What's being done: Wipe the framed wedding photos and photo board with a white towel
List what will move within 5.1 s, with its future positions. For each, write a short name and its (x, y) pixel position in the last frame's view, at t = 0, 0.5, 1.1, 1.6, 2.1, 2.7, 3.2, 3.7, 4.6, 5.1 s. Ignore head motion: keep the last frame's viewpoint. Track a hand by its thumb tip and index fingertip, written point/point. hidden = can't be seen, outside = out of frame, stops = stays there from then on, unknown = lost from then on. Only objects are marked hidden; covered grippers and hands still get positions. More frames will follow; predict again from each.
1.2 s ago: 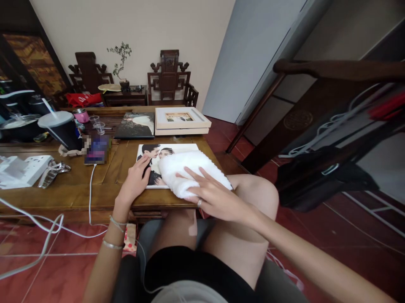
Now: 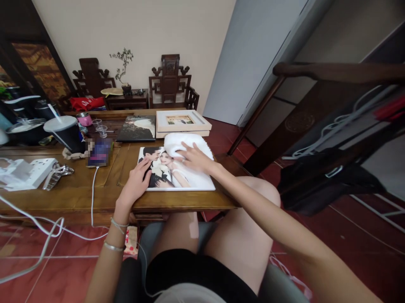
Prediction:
white folded towel: (187, 149) (186, 179) (188, 153) (185, 165) (181, 173) (191, 151) (190, 174) (186, 162) (180, 168) (188, 154)
right hand: (176, 160)/(172, 156) (180, 200)/(173, 200) (177, 164)/(173, 162) (177, 177)/(172, 176) (172, 193)/(167, 193) (179, 161)/(176, 159) (187, 194)/(182, 196) (176, 176)/(171, 176) (171, 185)/(168, 186) (174, 170)/(172, 164)

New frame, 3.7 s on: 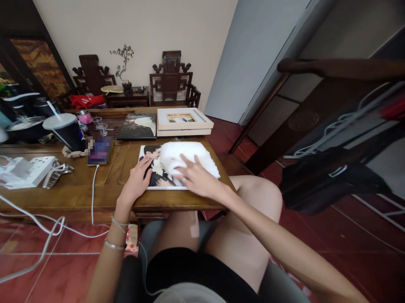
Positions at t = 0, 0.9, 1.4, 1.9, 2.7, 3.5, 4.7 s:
white folded towel: (187, 161) (181, 167) (189, 153) (174, 180) (161, 146) (191, 160) (190, 147)
left hand: (151, 169)/(155, 159) (151, 169)/(154, 159) (152, 169)/(155, 160) (147, 162)/(150, 152) (152, 168)/(154, 160) stops
right hand: (177, 175)/(172, 174) (172, 184)/(169, 185) (175, 169)/(173, 163) (178, 204)/(163, 203) (150, 151)/(147, 152) (186, 172)/(176, 172) (180, 158)/(175, 155)

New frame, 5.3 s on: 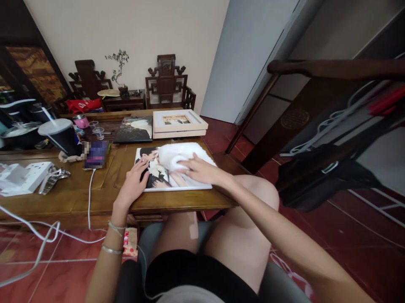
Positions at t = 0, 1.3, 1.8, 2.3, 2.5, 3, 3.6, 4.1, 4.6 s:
white folded towel: (185, 160) (166, 171) (189, 153) (175, 150) (193, 159) (183, 156) (190, 181) (187, 155) (188, 162)
left hand: (149, 172)/(152, 164) (136, 162)/(140, 152) (149, 172)/(151, 163) stops
right hand: (179, 170)/(171, 171) (160, 192)/(150, 191) (176, 157)/(172, 158) (165, 153)/(160, 154) (185, 171)/(177, 168) (177, 167)/(170, 166) (186, 200)/(180, 202) (178, 170)/(171, 166) (183, 173)/(176, 174)

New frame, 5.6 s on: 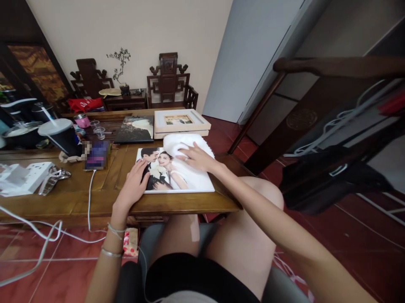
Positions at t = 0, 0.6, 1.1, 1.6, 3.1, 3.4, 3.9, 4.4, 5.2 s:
white folded towel: (188, 150) (193, 185) (175, 151) (191, 167) (182, 148) (195, 168) (168, 163) (204, 112) (227, 142)
white wedding photo board with yellow stand: (174, 170) (174, 170) (174, 170) (174, 170) (174, 170) (174, 170) (171, 166) (177, 135) (165, 167)
left hand: (149, 173)/(150, 161) (149, 173)/(150, 161) (148, 171)/(151, 161) (147, 171)/(151, 162) (149, 172)/(151, 165) (149, 171)/(149, 162) (115, 157)/(118, 153) (145, 166)/(144, 159) (135, 161)/(135, 169)
right hand: (179, 158)/(174, 156) (185, 203)/(177, 205) (164, 164)/(157, 161) (190, 175)/(180, 175) (171, 149)/(167, 151) (189, 186)/(181, 186) (155, 194)/(150, 180) (188, 143)/(187, 148) (224, 163)/(226, 170)

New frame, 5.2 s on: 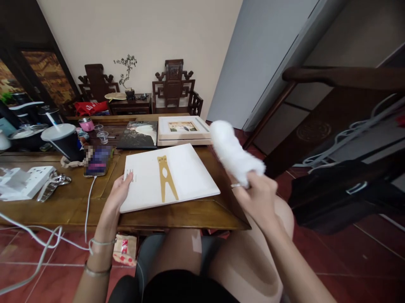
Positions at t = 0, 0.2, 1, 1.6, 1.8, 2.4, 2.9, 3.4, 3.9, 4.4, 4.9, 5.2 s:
white folded towel: (235, 155) (211, 174) (204, 178) (196, 165) (207, 200) (193, 160) (204, 186) (205, 186) (185, 162) (174, 191) (176, 181) (176, 181)
left hand: (137, 170)/(137, 177) (142, 170)/(139, 176) (149, 184)/(147, 173) (149, 184)/(149, 174) (149, 184)/(149, 174) (148, 185)/(148, 174) (146, 184)/(148, 173) stops
right hand: (231, 177)/(234, 185) (219, 194)/(203, 196) (210, 200)/(189, 199) (194, 181)/(180, 179) (216, 221)/(193, 219) (189, 173)/(178, 170) (212, 203)/(192, 201) (209, 207)/(192, 207) (174, 173)/(164, 170) (179, 211)/(164, 216) (167, 202)/(155, 197) (175, 198)/(159, 199)

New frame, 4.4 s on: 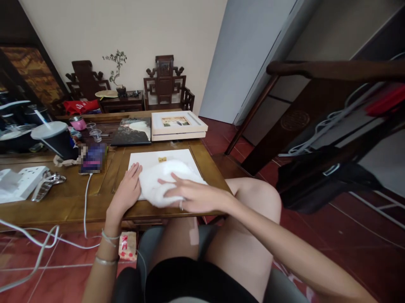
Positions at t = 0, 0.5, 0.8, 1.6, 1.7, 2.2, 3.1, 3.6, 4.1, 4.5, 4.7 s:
white folded towel: (169, 183) (170, 173) (171, 173) (170, 169) (170, 159) (165, 185) (188, 153) (195, 166) (196, 170) (199, 173) (188, 152)
left hand: (140, 177)/(143, 167) (140, 177)/(143, 167) (140, 177)/(143, 167) (142, 176)/(144, 167) (141, 175)/(144, 165) (130, 167)/(132, 160) (144, 178)/(146, 169) stops
right hand: (175, 200)/(161, 207) (163, 194)/(151, 190) (170, 189)/(156, 191) (166, 184)/(154, 181) (160, 172)/(151, 169) (163, 206)/(149, 205) (179, 158)/(173, 159) (191, 172)/(185, 175) (193, 182)/(185, 185) (197, 182)/(189, 183) (182, 163)/(175, 163)

